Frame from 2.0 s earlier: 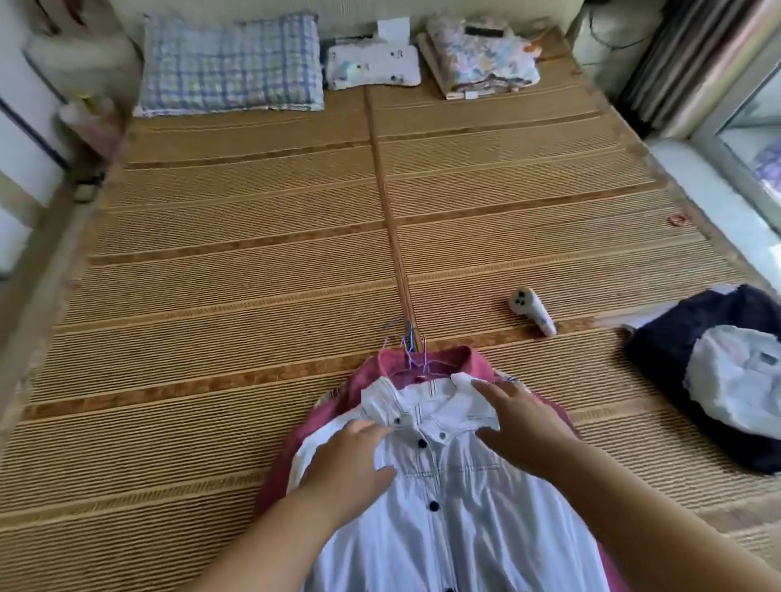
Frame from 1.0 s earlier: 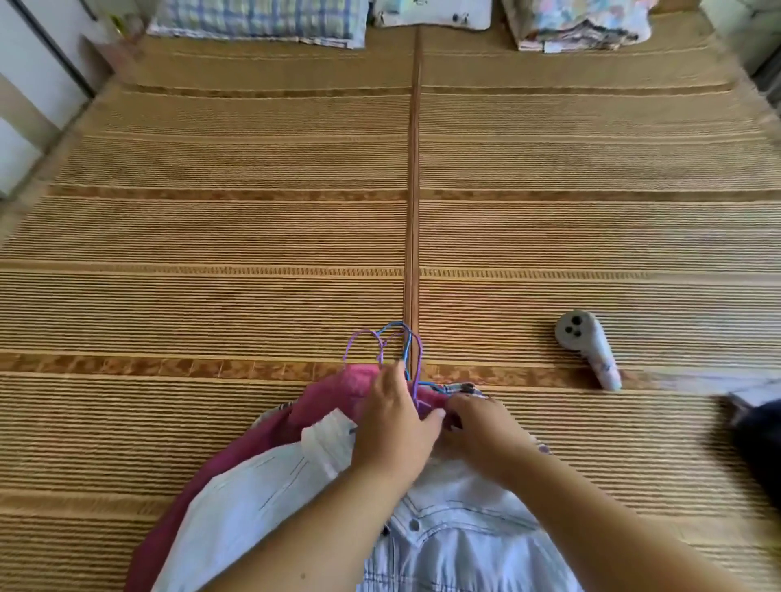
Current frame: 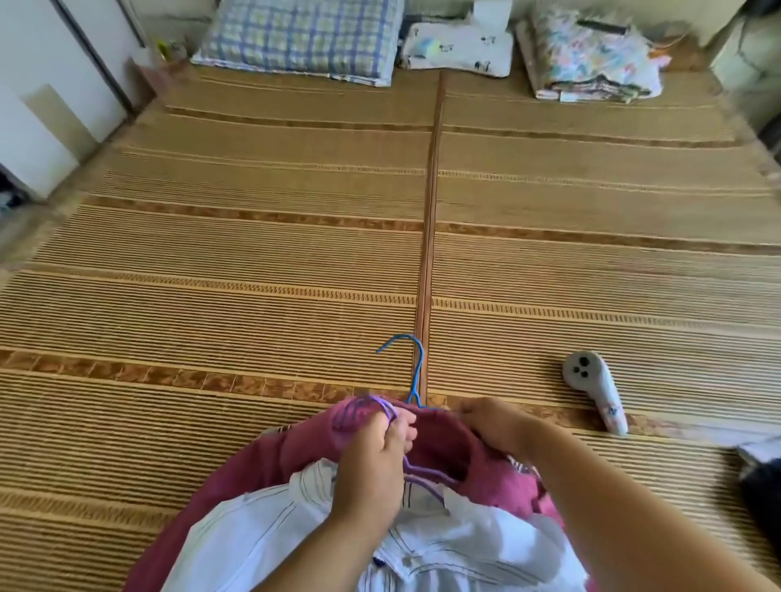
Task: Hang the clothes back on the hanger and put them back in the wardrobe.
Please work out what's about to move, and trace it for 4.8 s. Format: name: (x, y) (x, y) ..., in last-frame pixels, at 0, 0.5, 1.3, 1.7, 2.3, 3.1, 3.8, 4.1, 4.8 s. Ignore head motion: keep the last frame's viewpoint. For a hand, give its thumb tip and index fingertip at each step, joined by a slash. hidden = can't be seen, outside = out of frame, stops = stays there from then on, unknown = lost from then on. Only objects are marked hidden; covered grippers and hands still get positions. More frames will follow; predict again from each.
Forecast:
bunch of white, pink and plaid shirts on hangers: (409, 531) (383, 576) hidden hidden hidden hidden hidden hidden hidden
left hand: (397, 416)/(415, 427) (301, 369)/(364, 373) unknown
right hand: (456, 420)/(456, 434) (378, 453)/(424, 497) unknown

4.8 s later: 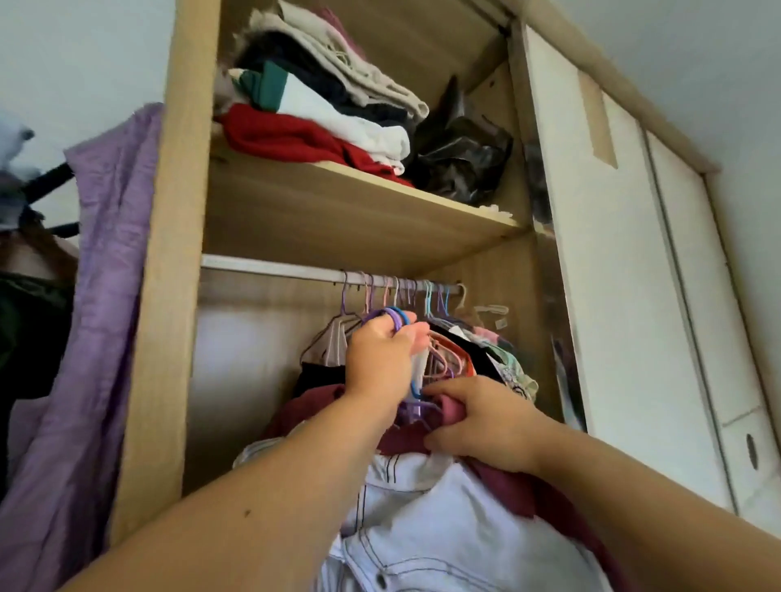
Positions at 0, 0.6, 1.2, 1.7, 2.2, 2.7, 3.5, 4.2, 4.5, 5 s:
bunch of white, pink and plaid shirts on hangers: (445, 519) (368, 394) (296, 347) (312, 359) (317, 354) (391, 446) stops
white sliding wardrobe door: (628, 293) (628, 293) (628, 293) (628, 293) (628, 293) (628, 293) (628, 293) (712, 314) (673, 317) (575, 310)
left hand: (410, 329)/(422, 318) (340, 265)/(350, 263) (279, 257)/(267, 244) (284, 274)/(276, 248) (286, 273)/(257, 246) (360, 289)/(349, 245) (581, 370)/(553, 324) (568, 377)/(554, 362) (534, 382)/(525, 366) (460, 386)/(474, 344)
right hand: (427, 444)/(414, 405) (351, 339)/(345, 333) (277, 304)/(282, 299) (291, 296)/(301, 311) (308, 297)/(314, 306) (370, 296)/(386, 244) (585, 335)/(586, 290) (540, 334)/(553, 291) (507, 338)/(522, 290) (454, 380)/(440, 330)

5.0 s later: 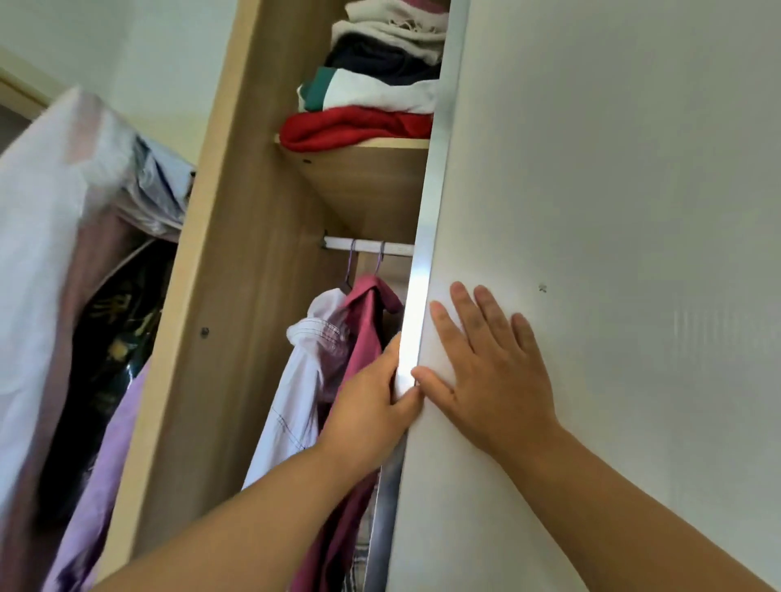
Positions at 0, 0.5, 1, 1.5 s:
white sliding wardrobe door: (598, 293) (485, 274) (432, 265) (396, 265)
left hand: (425, 377)/(435, 328) (305, 362)/(295, 333) (252, 353)/(162, 293) (215, 347)/(153, 286)
right hand: (416, 367)/(440, 310) (305, 357)/(333, 302) (246, 341)/(273, 280) (224, 343)/(244, 291)

